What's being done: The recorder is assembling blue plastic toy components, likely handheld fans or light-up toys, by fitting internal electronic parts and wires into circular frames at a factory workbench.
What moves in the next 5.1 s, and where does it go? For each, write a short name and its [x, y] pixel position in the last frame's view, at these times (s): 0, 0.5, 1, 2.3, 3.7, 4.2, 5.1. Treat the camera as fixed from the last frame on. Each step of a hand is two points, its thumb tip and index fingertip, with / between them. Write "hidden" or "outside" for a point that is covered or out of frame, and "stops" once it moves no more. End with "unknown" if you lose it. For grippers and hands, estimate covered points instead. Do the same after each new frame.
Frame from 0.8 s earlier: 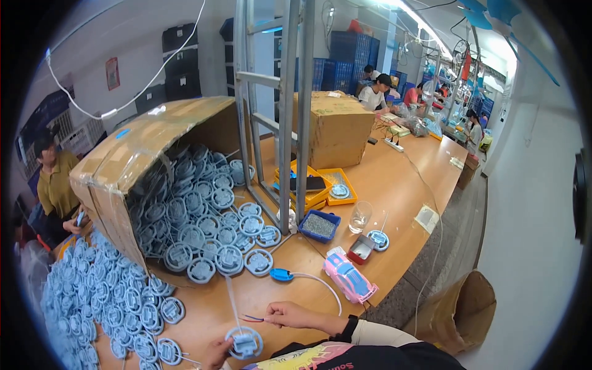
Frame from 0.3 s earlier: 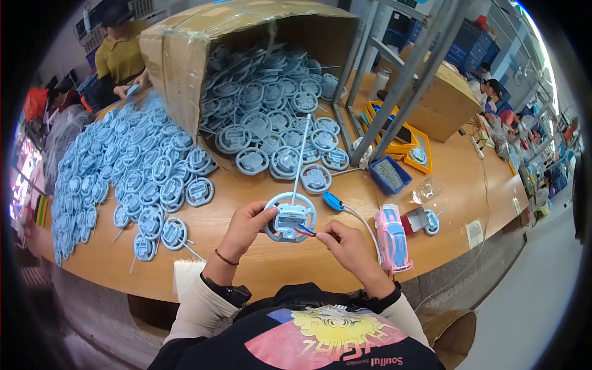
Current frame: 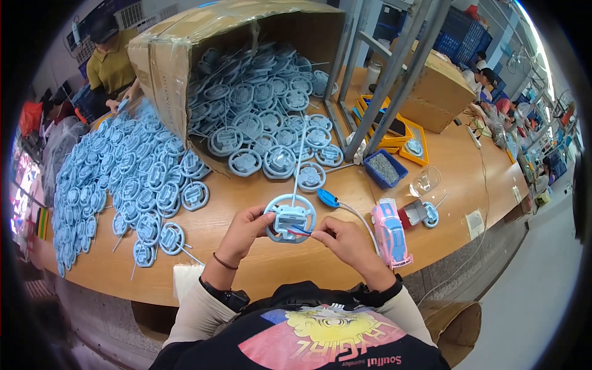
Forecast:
light blue steering-wheel remote with antenna: [290, 218] [282, 217] [283, 220] [284, 227] [259, 241] [258, 238] [249, 253]
red and blue test wires: [302, 232] [297, 225] [293, 233] [291, 240] [265, 252] [263, 248] [254, 259]
left hand: [272, 213]/[279, 210] [267, 210]/[275, 206] [263, 213]/[269, 210] [269, 222]/[276, 218] [243, 234]/[250, 232] [241, 232]/[249, 231] [232, 242]/[246, 246]
right hand: [315, 235]/[321, 234] [306, 232]/[313, 227] [304, 238]/[313, 232] [303, 244]/[311, 242] [276, 257]/[288, 255] [271, 252]/[283, 251] [261, 262]/[273, 259]

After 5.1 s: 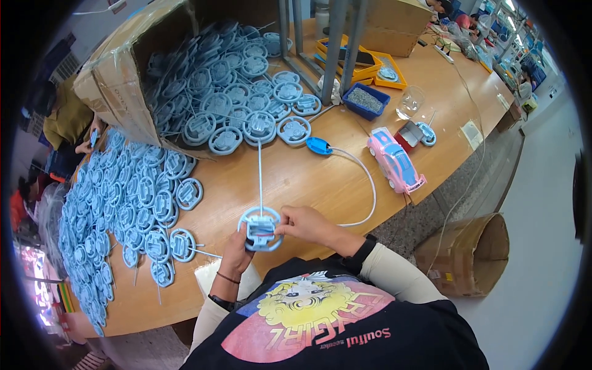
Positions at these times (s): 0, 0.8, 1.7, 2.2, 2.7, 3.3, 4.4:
light blue steering-wheel remote with antenna: [294, 130] [294, 127] [252, 194] [263, 200] [260, 203] [258, 207] [253, 216]
red and blue test wires: [268, 232] [295, 225] [277, 203] [274, 209] [270, 212] [266, 216] [264, 221]
left hand: [240, 224]/[256, 223] [294, 146]/[295, 132] [237, 198]/[242, 191] [248, 199]/[256, 193] [240, 200]/[254, 195] [239, 204]/[254, 199] [235, 213]/[247, 208]
right hand: [276, 233]/[287, 226] [304, 226]/[311, 223] [287, 207]/[300, 204] [285, 210]/[298, 205] [281, 213]/[292, 208] [275, 217]/[288, 213] [275, 223]/[284, 219]

